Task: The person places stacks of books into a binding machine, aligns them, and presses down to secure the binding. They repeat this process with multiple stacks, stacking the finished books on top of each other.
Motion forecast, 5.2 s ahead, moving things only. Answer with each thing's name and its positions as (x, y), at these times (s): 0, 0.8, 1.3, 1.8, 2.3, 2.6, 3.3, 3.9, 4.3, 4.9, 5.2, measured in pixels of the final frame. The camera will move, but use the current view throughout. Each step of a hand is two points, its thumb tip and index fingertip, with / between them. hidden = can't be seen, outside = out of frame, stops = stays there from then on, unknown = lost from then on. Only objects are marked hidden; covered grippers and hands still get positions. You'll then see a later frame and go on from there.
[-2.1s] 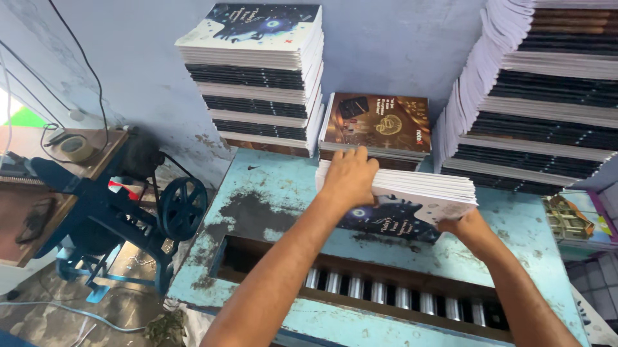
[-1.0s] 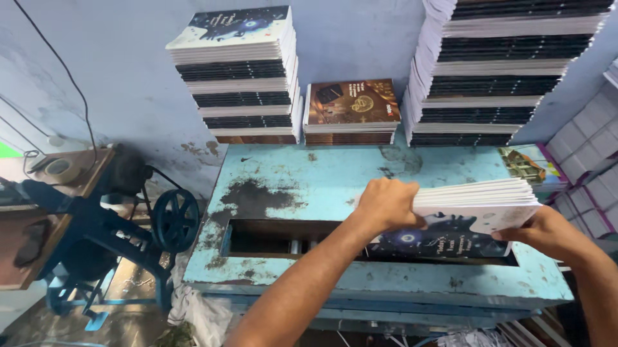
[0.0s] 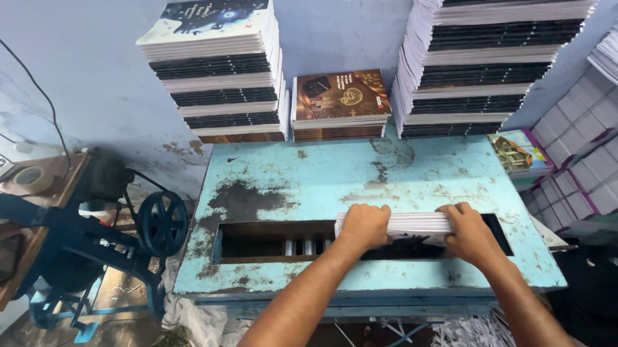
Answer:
bundle of navy and white notebooks: (398, 231) (388, 230) (390, 231) (388, 229) stops
left hand: (389, 241)/(380, 219) (373, 241)/(364, 219) (373, 239)/(365, 219) (372, 239)/(365, 219) (372, 240)/(363, 220) stops
right hand: (449, 237)/(439, 210) (466, 267)/(473, 267) (395, 329)/(392, 323) (382, 327)/(374, 322) (375, 322)/(371, 317) (377, 323)/(371, 322) (399, 272)/(389, 272) (385, 249)/(387, 204) (384, 245)/(390, 216) stops

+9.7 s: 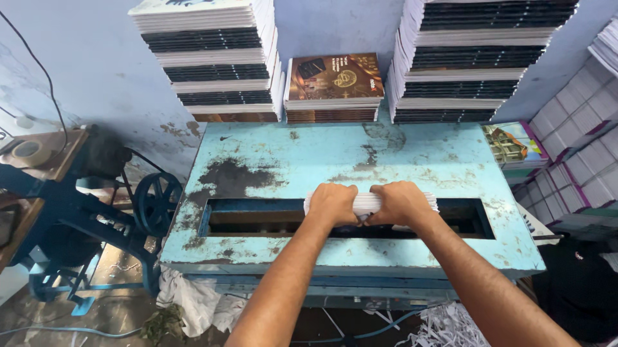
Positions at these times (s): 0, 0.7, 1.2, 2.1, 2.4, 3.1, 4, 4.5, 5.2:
bundle of navy and white notebooks: (370, 206) (370, 206) (369, 206) (369, 207) (369, 206) (370, 206) (371, 207) (370, 208) (358, 152)
left hand: (358, 225)/(350, 201) (358, 225)/(349, 201) (358, 225)/(348, 201) (357, 226)/(348, 202) (357, 226)/(348, 202) (358, 226)/(349, 202) (359, 227)/(352, 201) (357, 225)/(350, 203) (336, 160)/(330, 144)
right hand: (369, 224)/(375, 197) (368, 223)/(376, 197) (369, 223)/(378, 200) (368, 224)/(377, 201) (368, 224)/(378, 201) (368, 225)/(378, 201) (370, 223)/(379, 202) (370, 224)/(375, 197) (400, 206)/(407, 196)

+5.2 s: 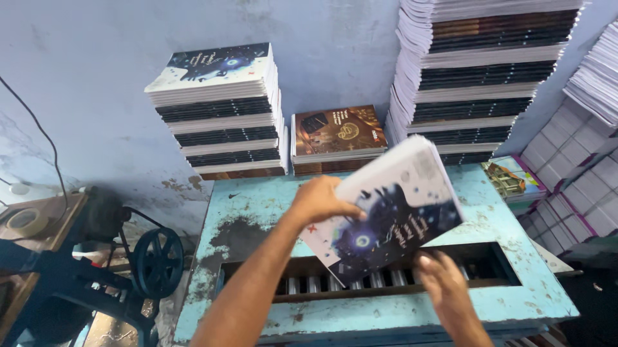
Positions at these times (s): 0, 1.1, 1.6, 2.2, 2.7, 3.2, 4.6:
bundle of navy and white notebooks: (382, 212) (283, 106) (208, 25) (205, 58) (210, 64) stops
left hand: (361, 220)/(350, 202) (136, 88)/(211, 111) (146, 44)/(163, 38) (157, 61)/(169, 65) (166, 67)/(174, 72) (124, 50)/(122, 48) (306, 160)/(304, 156)
right hand: (425, 260)/(428, 247) (308, 137)/(300, 127) (218, 49)/(226, 49) (201, 58)/(214, 71) (221, 70)/(221, 100) (227, 90)/(236, 110) (350, 164)/(336, 144)

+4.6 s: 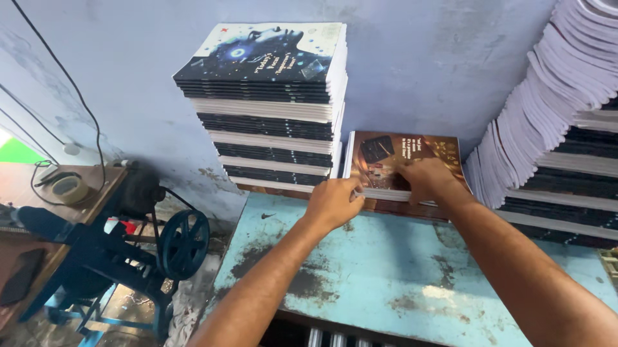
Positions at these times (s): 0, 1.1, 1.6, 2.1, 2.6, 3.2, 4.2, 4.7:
bundle of brown notebooks: (406, 166) (410, 161) (416, 178) (431, 248) (439, 255) (433, 245) (434, 249) (497, 316)
left hand: (361, 198)/(360, 191) (374, 185)/(384, 168) (379, 212)/(393, 194) (394, 258)/(394, 228) (418, 266)/(428, 202) (412, 257)/(416, 215) (419, 244)/(420, 223) (478, 332)/(478, 297)
right hand: (415, 205)/(401, 172) (413, 195)/(406, 167) (442, 210)/(434, 189) (481, 257)/(459, 215) (477, 259)/(470, 207) (473, 275)/(481, 230) (472, 277)/(470, 248) (536, 346)/(537, 329)

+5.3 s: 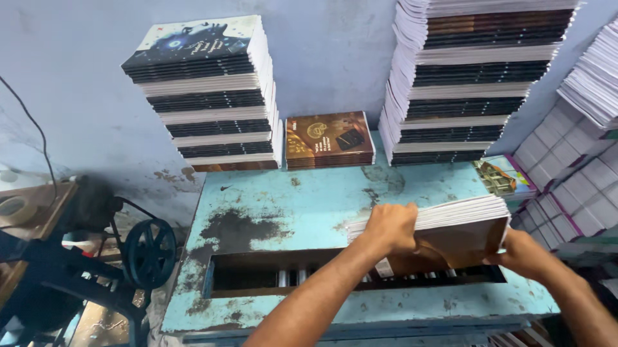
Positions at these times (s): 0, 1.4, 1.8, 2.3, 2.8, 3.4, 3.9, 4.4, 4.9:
bundle of brown notebooks: (432, 236) (375, 259) stops
left hand: (414, 246)/(406, 220) (375, 270)/(365, 247) (375, 272)/(365, 246) (366, 264)/(368, 246) (366, 263)/(367, 246) (365, 260)/(366, 245) (368, 261)/(366, 245) (363, 264)/(365, 248) (363, 266)/(366, 250)
right hand: (483, 259)/(483, 242) (410, 261)/(407, 243) (410, 262)/(408, 243) (419, 266)/(425, 246) outside outside outside outside (401, 273)/(404, 276)

